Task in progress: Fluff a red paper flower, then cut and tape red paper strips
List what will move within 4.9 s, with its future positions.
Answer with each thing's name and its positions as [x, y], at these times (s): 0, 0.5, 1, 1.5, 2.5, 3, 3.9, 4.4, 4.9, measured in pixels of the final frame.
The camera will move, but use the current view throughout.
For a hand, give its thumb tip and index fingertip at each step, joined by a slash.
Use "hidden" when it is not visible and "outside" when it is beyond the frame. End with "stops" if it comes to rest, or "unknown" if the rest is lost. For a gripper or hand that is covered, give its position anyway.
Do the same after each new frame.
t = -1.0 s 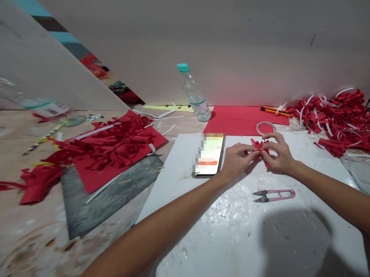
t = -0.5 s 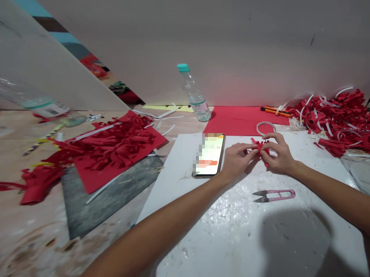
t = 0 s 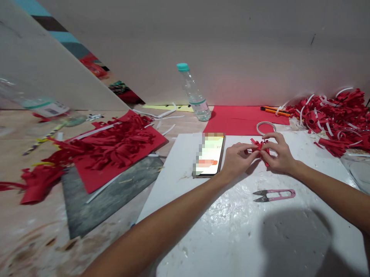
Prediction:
red fringed paper flower: [261, 150] [261, 150] [261, 150] [261, 150] [260, 148] [262, 130] [260, 135] [257, 132] [260, 131]
left hand: [262, 156]/[260, 149] [259, 155]/[260, 155] [261, 155]/[258, 154] [262, 156]/[260, 153] [257, 140]/[260, 145] [264, 114]/[259, 126] [262, 118]/[260, 120] [261, 120]/[261, 122] [261, 118]/[259, 125]
right hand: [263, 151]/[262, 152] [263, 151]/[261, 152] [262, 151]/[262, 151] [263, 151]/[262, 152] [263, 144]/[260, 146] [261, 120]/[260, 119] [264, 118]/[265, 123] [264, 118]/[265, 127] [264, 122]/[264, 125]

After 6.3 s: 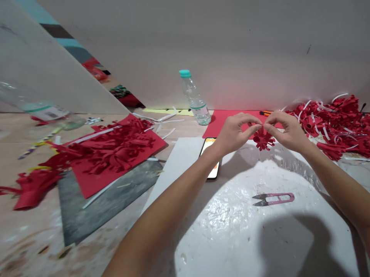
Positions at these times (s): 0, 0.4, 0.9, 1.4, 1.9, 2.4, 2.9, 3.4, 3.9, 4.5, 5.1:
red fringed paper flower: [263, 138] [267, 138] [263, 140] [261, 138] [262, 134] [263, 136] [261, 137] [263, 130] [261, 131] [264, 134] [261, 135]
left hand: [261, 126]/[262, 128] [262, 127]/[262, 130] [262, 125]/[260, 130] [264, 125]/[260, 133] [263, 126]/[261, 127] [262, 126]/[260, 129] [263, 127]/[261, 128] [259, 121]/[258, 112] [258, 122]/[260, 116] [258, 122]/[257, 115] [263, 125]/[263, 125]
right hand: [263, 125]/[266, 130] [263, 128]/[267, 131] [263, 129]/[263, 129] [264, 128]/[265, 131] [264, 126]/[264, 130] [263, 128]/[264, 131] [265, 128]/[265, 130] [267, 125]/[267, 128] [265, 129]/[266, 131] [266, 126]/[267, 129] [263, 127]/[260, 124]

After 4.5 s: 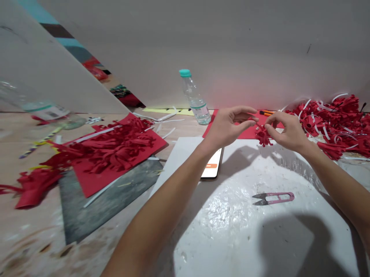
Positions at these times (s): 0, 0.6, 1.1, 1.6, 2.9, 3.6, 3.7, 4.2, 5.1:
red fringed paper flower: [264, 134] [261, 135] [260, 135] [263, 138] [259, 135] [258, 138] [261, 135] [261, 134] [264, 126]
left hand: [258, 122]/[257, 115] [263, 125]/[263, 125] [264, 122]/[263, 126] [264, 121]/[265, 128] [262, 124]/[262, 125] [263, 124]/[261, 127] [263, 124]/[262, 127] [262, 124]/[262, 128] [262, 132]/[260, 131]
right hand: [266, 125]/[267, 129] [263, 127]/[260, 123] [263, 125]/[262, 126] [264, 124]/[263, 126] [263, 124]/[266, 130] [266, 124]/[268, 129] [266, 124]/[268, 129] [265, 124]/[268, 131] [268, 123]/[269, 128]

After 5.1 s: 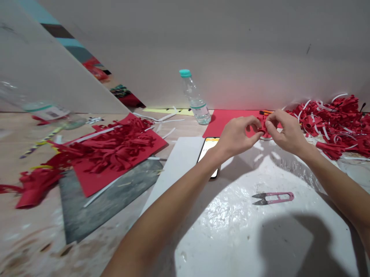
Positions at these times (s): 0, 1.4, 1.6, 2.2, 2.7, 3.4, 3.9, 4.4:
red fringed paper flower: [264, 126] [265, 117] [267, 126] [262, 142] [262, 138] [267, 139] stops
left hand: [261, 132]/[260, 131] [254, 128]/[248, 132] [260, 136]/[258, 132] [264, 126]/[265, 124] [262, 123]/[262, 125] [268, 132]/[265, 129] [261, 132]/[264, 130] [260, 132]/[264, 129]
right hand: [267, 123]/[268, 128] [276, 112]/[276, 110] [274, 112]/[274, 113] [261, 126]/[260, 127] [262, 125]/[262, 127] [264, 127]/[265, 131] stops

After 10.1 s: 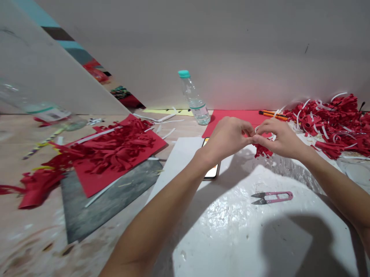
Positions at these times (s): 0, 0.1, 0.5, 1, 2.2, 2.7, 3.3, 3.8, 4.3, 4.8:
red fringed paper flower: [264, 148] [263, 149] [262, 143] [263, 139] [262, 140] [261, 136] [260, 139] stops
left hand: [258, 138]/[255, 140] [256, 138]/[255, 140] [261, 130]/[259, 132] [263, 124]/[263, 128] [261, 126]/[260, 127] [262, 125]/[262, 128] [265, 126]/[263, 127] [264, 122]/[263, 126] [264, 126]/[261, 129] [263, 122]/[261, 125]
right hand: [252, 138]/[257, 143] [252, 138]/[256, 143] [258, 127]/[260, 133] [263, 123]/[262, 126] [259, 125]/[261, 130] [262, 124]/[264, 128] [263, 125]/[262, 131] [264, 126]/[265, 129] [262, 128]/[260, 131] [265, 124]/[261, 124]

